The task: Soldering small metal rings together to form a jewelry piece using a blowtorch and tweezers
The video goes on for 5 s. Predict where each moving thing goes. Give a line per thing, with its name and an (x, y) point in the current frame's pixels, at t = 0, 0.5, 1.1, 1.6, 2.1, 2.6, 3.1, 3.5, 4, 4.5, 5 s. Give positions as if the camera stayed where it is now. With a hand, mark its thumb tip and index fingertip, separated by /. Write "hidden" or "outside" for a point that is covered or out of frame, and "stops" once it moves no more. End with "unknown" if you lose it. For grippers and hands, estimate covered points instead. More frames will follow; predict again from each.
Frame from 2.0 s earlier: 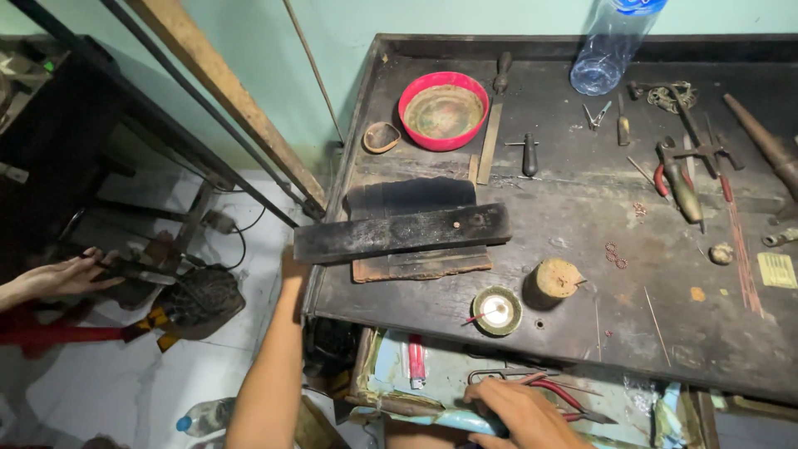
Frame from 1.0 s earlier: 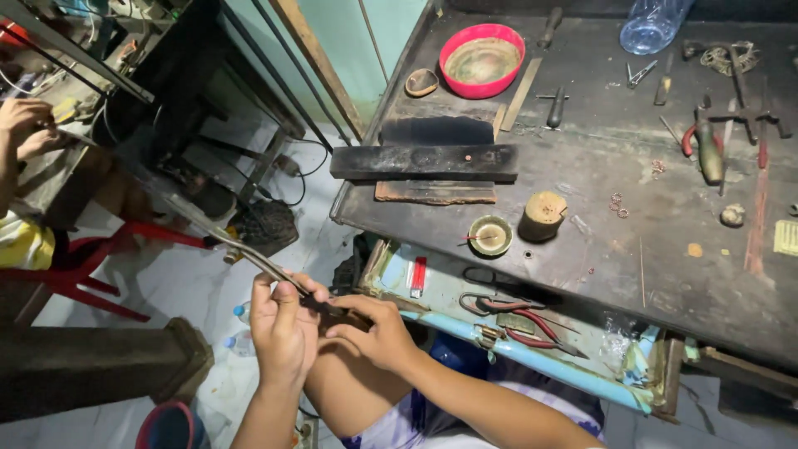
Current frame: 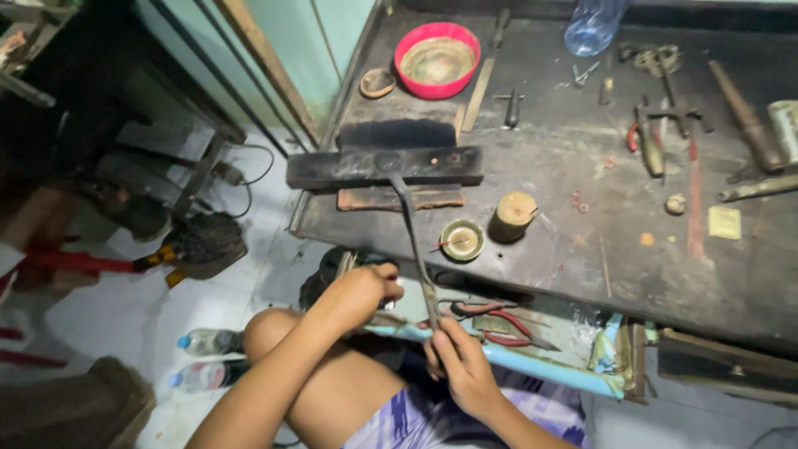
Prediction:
metal blowtorch with hose: (424, 277) (477, 285) (470, 299) (461, 299) (425, 271) (399, 239) stops
red lighter: (399, 284) (409, 284) (428, 284) (447, 233) (387, 276) hidden hidden hidden hidden hidden hidden
left hand: (384, 304)/(383, 304) (416, 281)/(411, 281) (428, 256)/(434, 292) (443, 215)/(455, 238) (420, 311)/(417, 289) (388, 278)/(384, 252) (382, 268)/(379, 243) (390, 272)/(385, 246) (386, 271)/(383, 245) (386, 269)/(384, 243) (384, 275)/(382, 251)
right hand: (435, 335)/(432, 349) (472, 347)/(487, 298) (465, 360)/(483, 312) (453, 357)/(476, 305) (417, 333)/(433, 278) (521, 308)/(536, 263) (578, 287)/(587, 271) stops

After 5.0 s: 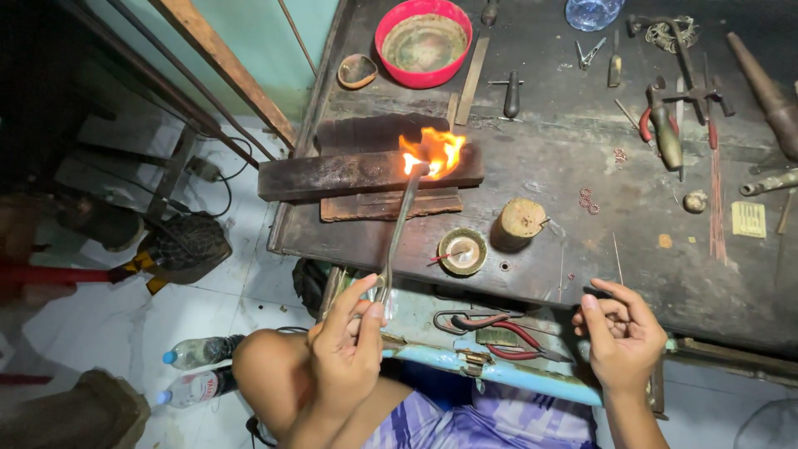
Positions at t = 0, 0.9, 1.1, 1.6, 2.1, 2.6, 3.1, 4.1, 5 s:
metal blowtorch with hose: (389, 258) (386, 252) (379, 248) (382, 256) (381, 246) (388, 255) (375, 247) stops
left hand: (376, 308)/(372, 281) (374, 300)/(370, 270) (367, 298)/(360, 269) (371, 309)/(365, 280) (367, 296)/(362, 265) (373, 309)/(369, 279) (363, 299)/(358, 269) stops

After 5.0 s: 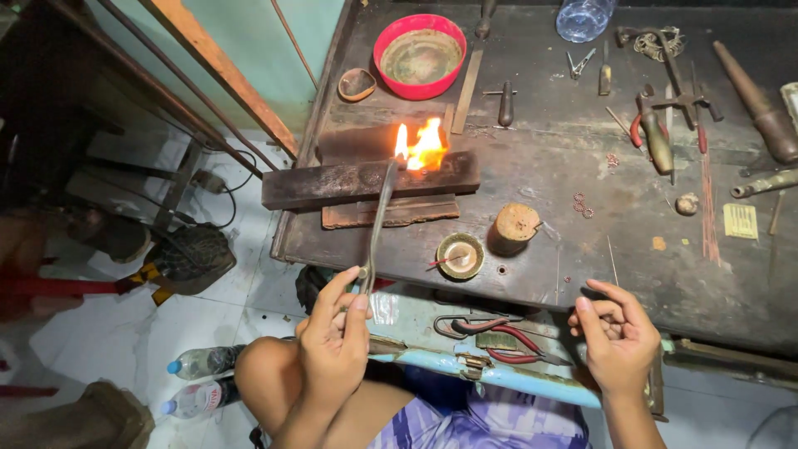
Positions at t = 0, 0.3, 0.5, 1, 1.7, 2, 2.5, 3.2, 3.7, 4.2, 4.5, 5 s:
metal blowtorch with hose: (372, 252) (384, 270) (390, 256) (381, 270) (373, 267) (387, 259) (367, 259) (375, 253) (378, 270) (375, 265) (363, 256) (390, 274)
left hand: (361, 300)/(355, 272) (370, 320)/(367, 290) (378, 302)/(375, 273) (368, 322)/(364, 293) (360, 317)/(357, 289) (371, 311)/(369, 282) (355, 310)/(351, 281) (363, 304)/(358, 274) (364, 319)/(363, 290) (363, 316)/(357, 286) (354, 304)/(346, 274) (373, 318)/(371, 293)

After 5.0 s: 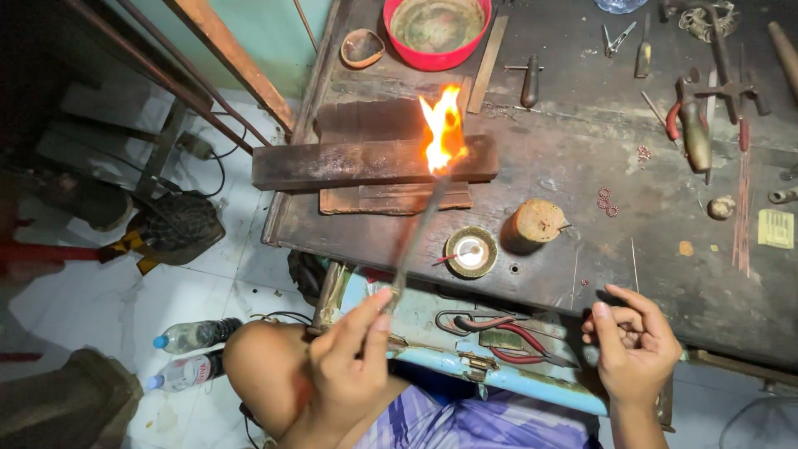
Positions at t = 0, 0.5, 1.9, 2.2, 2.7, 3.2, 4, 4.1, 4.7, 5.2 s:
metal blowtorch with hose: (403, 272) (423, 280) (348, 252) (349, 251) (340, 253) (349, 250) (445, 273) stops
left hand: (382, 320)/(382, 292) (403, 330)/(409, 304) (339, 301)/(328, 268) (341, 301)/(329, 267) (332, 303)/(322, 270) (339, 299)/(328, 266) (403, 328)/(441, 300) (401, 332)/(440, 299) (402, 330)/(445, 295) (406, 331)/(448, 297)

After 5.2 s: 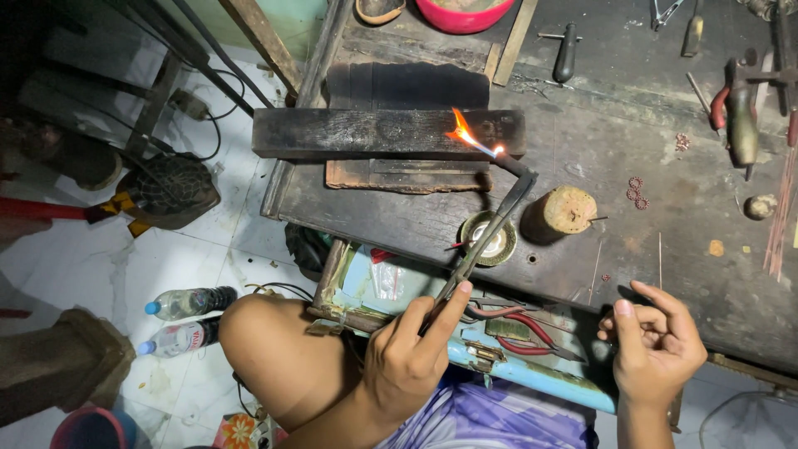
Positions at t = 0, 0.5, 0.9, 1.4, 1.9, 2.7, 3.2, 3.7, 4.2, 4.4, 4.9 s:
metal blowtorch with hose: (469, 259) (463, 253) (460, 250) (471, 262) (461, 254) (467, 251) (460, 250) (403, 235) (393, 233) (391, 232) (79, 125)
left hand: (416, 322)/(466, 289) (418, 309)/(460, 283) (417, 308)/(458, 277) (421, 316)/(467, 291) (415, 312)/(459, 282) (413, 310)/(464, 280) (409, 308)/(458, 277) (394, 275)/(386, 243) (384, 273)/(376, 241) (381, 273)/(373, 241) (110, 178)/(50, 130)

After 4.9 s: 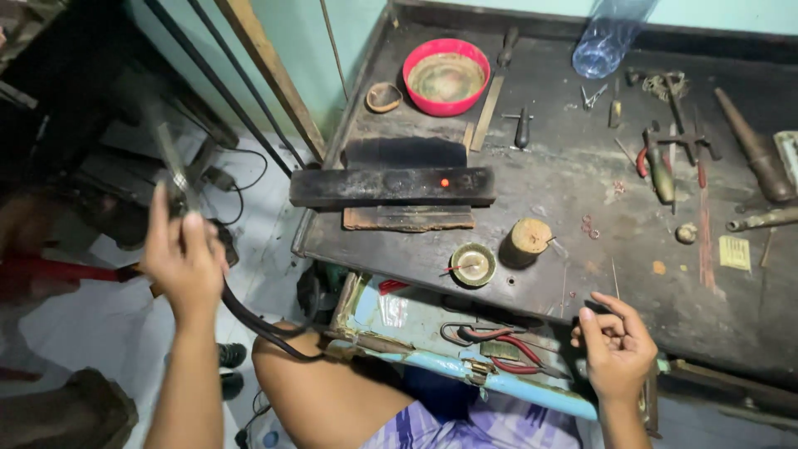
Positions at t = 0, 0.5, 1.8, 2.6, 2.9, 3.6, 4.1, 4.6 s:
metal blowtorch with hose: (178, 181) (281, 165) hidden hidden hidden hidden hidden hidden
light blue workbench drawer: (484, 339) (484, 339) (483, 343) (478, 394) (479, 395) (485, 369) stops
metal tweezers: hidden hidden hidden hidden hidden (459, 263) (428, 181) (426, 179)
left hand: (191, 217)/(159, 184) (275, 179)/(295, 161) (284, 217)/(284, 213) (488, 331)/(497, 319) (486, 362)/(488, 361) (451, 262)/(461, 259) (410, 189)/(422, 176) (408, 189)/(423, 175)
right hand: (588, 310)/(595, 296) (587, 313)/(594, 298) (504, 388)/(506, 364) outside outside (576, 330)/(577, 347) (580, 327)/(583, 346) (573, 327)/(581, 347)

